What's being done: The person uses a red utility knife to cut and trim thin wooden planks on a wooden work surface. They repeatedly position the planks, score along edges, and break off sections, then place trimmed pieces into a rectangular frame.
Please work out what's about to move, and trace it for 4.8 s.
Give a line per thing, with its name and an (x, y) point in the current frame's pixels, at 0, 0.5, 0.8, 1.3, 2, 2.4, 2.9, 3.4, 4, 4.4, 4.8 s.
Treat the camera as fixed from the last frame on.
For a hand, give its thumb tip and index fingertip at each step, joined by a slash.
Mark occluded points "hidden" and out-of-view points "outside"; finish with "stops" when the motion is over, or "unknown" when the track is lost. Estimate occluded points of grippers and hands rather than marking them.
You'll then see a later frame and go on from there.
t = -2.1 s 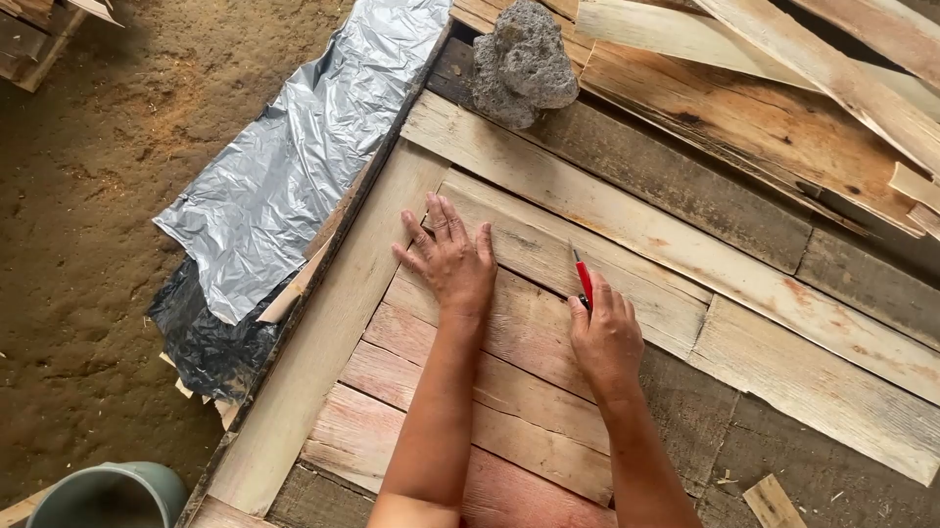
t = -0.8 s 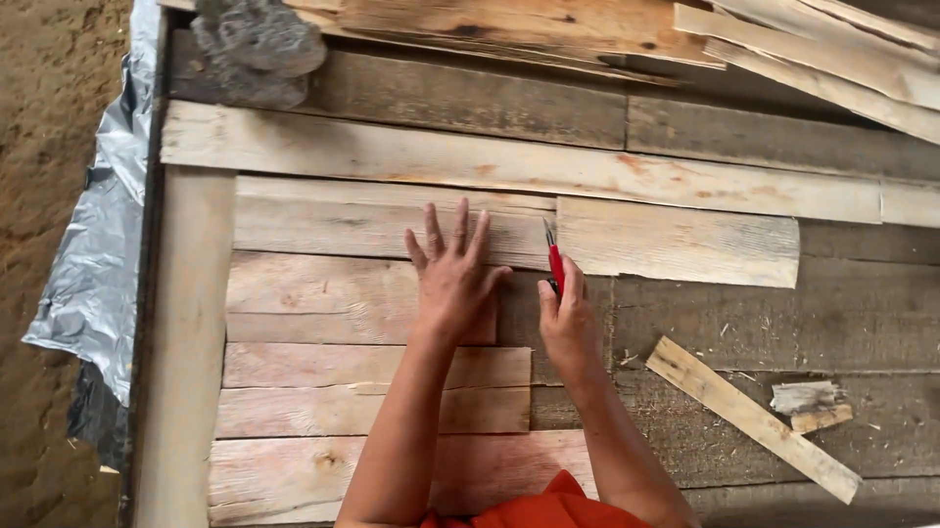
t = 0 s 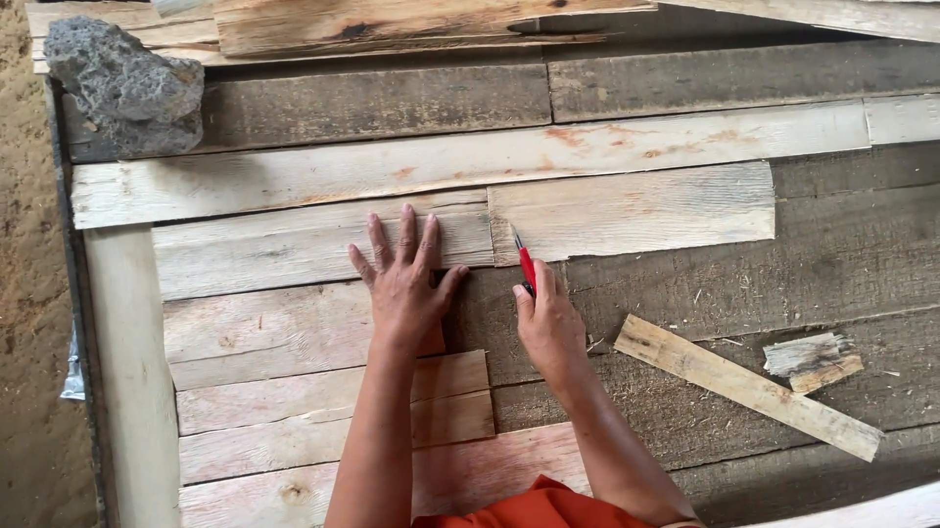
red utility knife: (526, 264) (507, 285) (456, 328) (458, 323) (437, 393) (428, 429) (424, 491) (427, 480) (464, 520) outside outside
left hand: (464, 270)/(433, 218) (403, 270)/(371, 236) (367, 325)/(306, 306) (370, 317)/(308, 300) (361, 377)/(305, 360) (357, 406)/(306, 387) (345, 450)/(304, 426) (346, 443)/(305, 420) (349, 468)/(305, 446) (359, 489)/(319, 468) (356, 485)/(317, 459)
right hand: (517, 288)/(533, 261) (499, 308)/(508, 275) (459, 354)/(456, 316) (460, 346)/(459, 312) (447, 419)/(437, 383) (434, 455)/(422, 414) (440, 518)/(423, 480) (446, 506)/(439, 471) outside outside outside

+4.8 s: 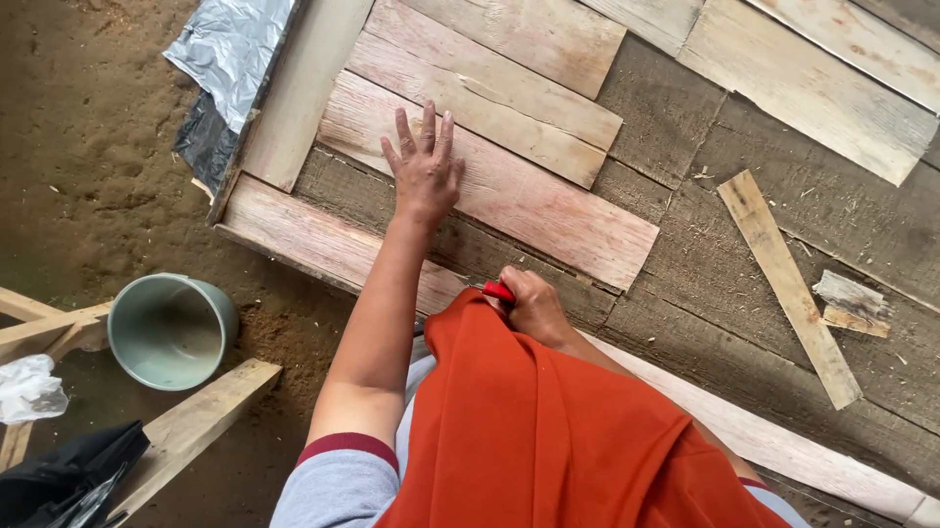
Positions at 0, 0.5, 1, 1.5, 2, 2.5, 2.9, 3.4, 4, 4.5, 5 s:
red utility knife: (496, 292) (577, 213) (579, 212) (579, 212) (575, 213) (577, 212) (575, 183) (587, 138) (594, 140) (656, 219) (822, 317)
left hand: (461, 161)/(451, 116) (488, 161)/(466, 120) (490, 168)/(466, 122) (490, 170)/(466, 124) (490, 170)/(465, 121) (494, 165)/(489, 123) (527, 155)/(520, 112) (536, 121)/(524, 77) (539, 122)/(525, 76) (605, 224)/(614, 175) (744, 342)/(765, 305)
right hand: (495, 305)/(506, 293) (560, 237)/(590, 221) (563, 238)/(592, 219) (561, 239)/(591, 221) (561, 239)/(588, 222) (565, 233)/(589, 219) (561, 199)/(588, 186) (566, 163)/(597, 145) (578, 157)/(603, 143) (640, 231)/(665, 228) (817, 338)/(837, 328)

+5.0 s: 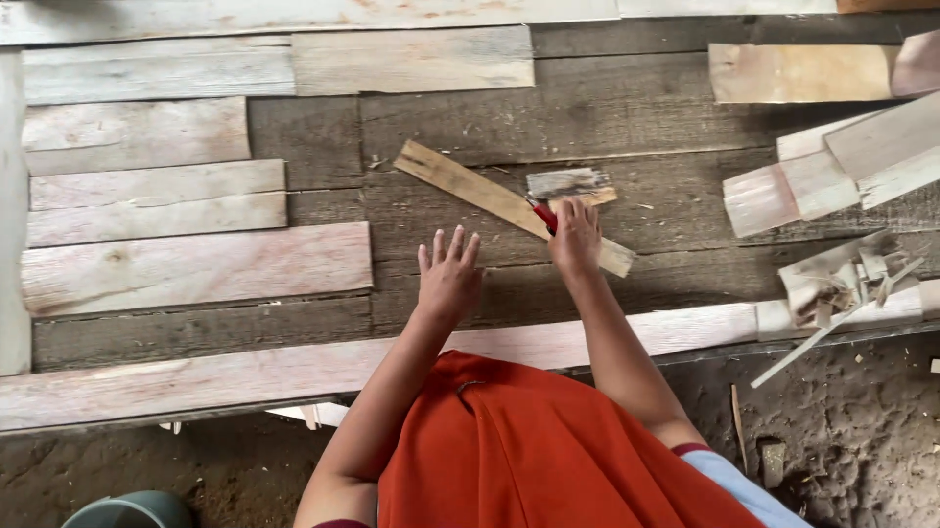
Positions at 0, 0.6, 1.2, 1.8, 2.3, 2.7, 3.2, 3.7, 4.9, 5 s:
red utility knife: (545, 217) (551, 193) (595, 171) (570, 198) (786, 200) (861, 253) (896, 270) (936, 290) outside outside
narrow wooden straightedge stick: (511, 207) (511, 207) (508, 209) (505, 215) (608, 238) (670, 258) (656, 236) stops
small gray and tan wood scraps: (571, 186) (547, 197) (583, 182) (579, 207) (768, 205) (831, 274) (844, 276) (855, 279) outside outside
pile of veneer offcuts: (848, 282) (848, 282) (848, 282) (848, 282) (848, 282) (848, 282) (848, 282) (851, 286) outside outside
left hand: (482, 274)/(477, 236) (534, 267)/(525, 228) (518, 233)/(523, 217) (526, 230)/(539, 216) (657, 240)/(644, 238) (737, 261)/(721, 260) (766, 250)/(771, 242) (868, 282)/(832, 252) outside outside
right hand: (555, 235)/(560, 219) (566, 216)/(566, 194) (589, 201)/(599, 179) (579, 219)/(583, 200) (793, 227)/(802, 212) (862, 276)/(866, 263) (879, 288)/(886, 284) (906, 300)/(898, 302) outside outside

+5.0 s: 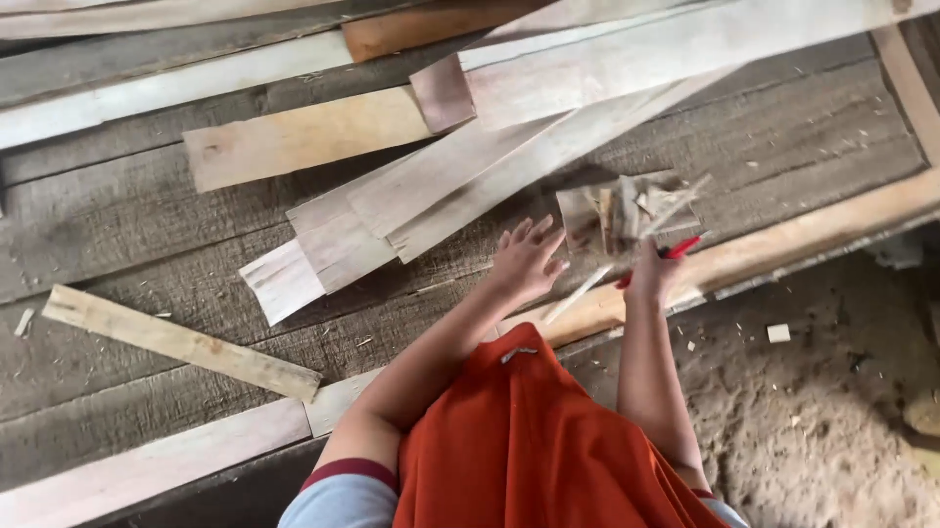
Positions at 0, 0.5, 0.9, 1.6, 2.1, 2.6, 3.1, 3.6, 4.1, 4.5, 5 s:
red utility knife: (668, 255) (411, 260) (268, 359) (394, 273) (435, 222) (453, 193) (437, 132) (449, 93) (437, 82) (436, 75) (425, 125)
narrow wooden straightedge stick: (182, 343) (182, 343) (184, 349) (253, 338) stops
long pale veneer strip with a knot: (566, 18) (566, 18) (566, 18) (566, 18) (566, 18) (566, 18) (566, 18) outside (607, 26) (547, 20) (496, 78)
short pale veneer piece: (341, 239) (341, 239) (341, 239) (327, 257) (326, 238) (286, 230) (289, 187) stops
left hand: (561, 267)/(564, 235) (294, 278)/(288, 264) (216, 329)/(215, 303) (292, 284)/(290, 267) (305, 248)/(298, 240) (270, 244)/(258, 232) (353, 186)/(348, 163) (413, 86)/(388, 71) (393, 34)/(396, 29) (254, 65)/(247, 59) (174, 179)/(167, 168)
right hand: (633, 238)/(663, 245) (384, 269)/(397, 275) (266, 388)/(276, 359) (382, 295)/(391, 287) (410, 236)/(424, 233) (427, 200)/(440, 206) (412, 138)/(420, 138) (417, 90)/(430, 84) (409, 84)/(417, 77) (402, 74)/(421, 68) (394, 114)/(410, 114)

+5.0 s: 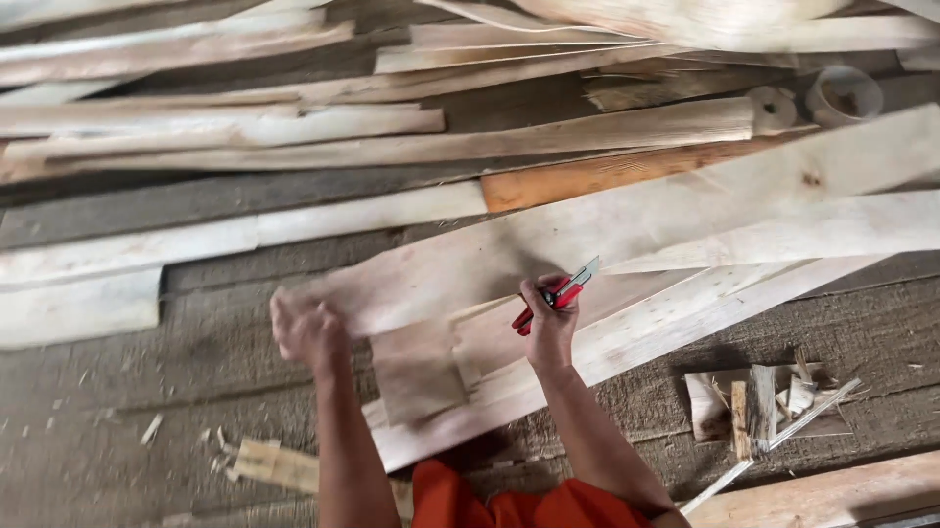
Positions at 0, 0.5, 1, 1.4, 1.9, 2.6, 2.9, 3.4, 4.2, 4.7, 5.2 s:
red utility knife: (561, 295) (466, 393) (376, 427) (409, 408) (409, 347) (410, 272) (391, 334) (349, 473) (357, 478) (311, 420) (261, 419)
narrow wooden straightedge stick: (331, 480) (331, 480) (331, 480) (331, 480) (331, 480) (331, 480) (331, 480) (370, 491) (379, 512) (305, 454) (255, 454)
long pale veneer strip with a knot: (617, 227) (536, 297) (493, 308) (528, 288) (513, 247) (535, 290) (527, 276) (456, 266) (395, 296) (380, 297) (389, 300)
yellowish veneer strip: (432, 279) (432, 279) (432, 279) (432, 279) (432, 279) (465, 259) (545, 306) (489, 323) stops
left hand: (313, 307)/(309, 296) (369, 342)/(352, 345) (299, 387)/(285, 391) (272, 382)/(270, 388) (240, 356)/(240, 366) (327, 307)/(322, 312) (315, 302)/(309, 309) (243, 357)/(237, 367) (186, 404)/(177, 379) (204, 446)/(170, 377) (203, 438)/(183, 399)
right hand: (532, 280)/(547, 281) (433, 396)/(447, 390) (368, 437)/(372, 428) (415, 420)/(409, 403) (419, 362)/(420, 348) (403, 288)/(404, 256) (432, 305)/(433, 282) (345, 490)/(348, 463) (356, 501)/(355, 480) (293, 439)/(311, 418) (230, 453)/(255, 424)

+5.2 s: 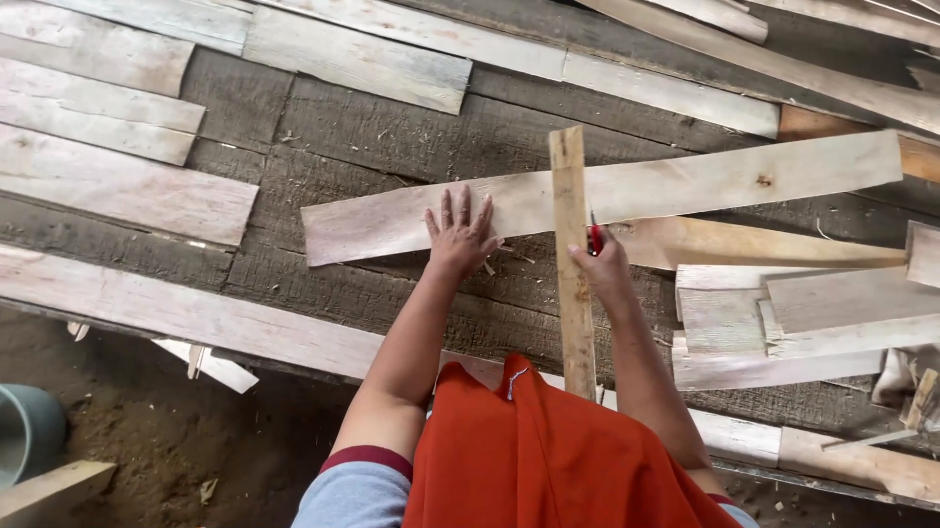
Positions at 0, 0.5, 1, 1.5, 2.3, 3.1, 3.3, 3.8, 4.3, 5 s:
red utility knife: (595, 239) (645, 227) (579, 199) (551, 210) (551, 218) (585, 157) (571, 153) (566, 153) (566, 147) (565, 165)
narrow wooden straightedge stick: (574, 267) (609, 246) (557, 221) (552, 216) stops
long pale veneer strip with a knot: (602, 195) (598, 188) (593, 153) (605, 155) (608, 155) (605, 150) (601, 155) stops
left hand: (501, 239)/(490, 198) (518, 244)/(510, 174) (512, 187)/(520, 141) (538, 187)/(547, 153) (549, 191)/(548, 151) stops
right hand: (558, 257)/(573, 243) (603, 227)/(622, 217) (547, 206)/(565, 184) (541, 217)/(557, 189) (535, 227)/(565, 191) (582, 163)/(584, 163) (568, 164)/(573, 160) (562, 163)/(572, 156) (561, 160)/(570, 155) (564, 179)/(567, 179)

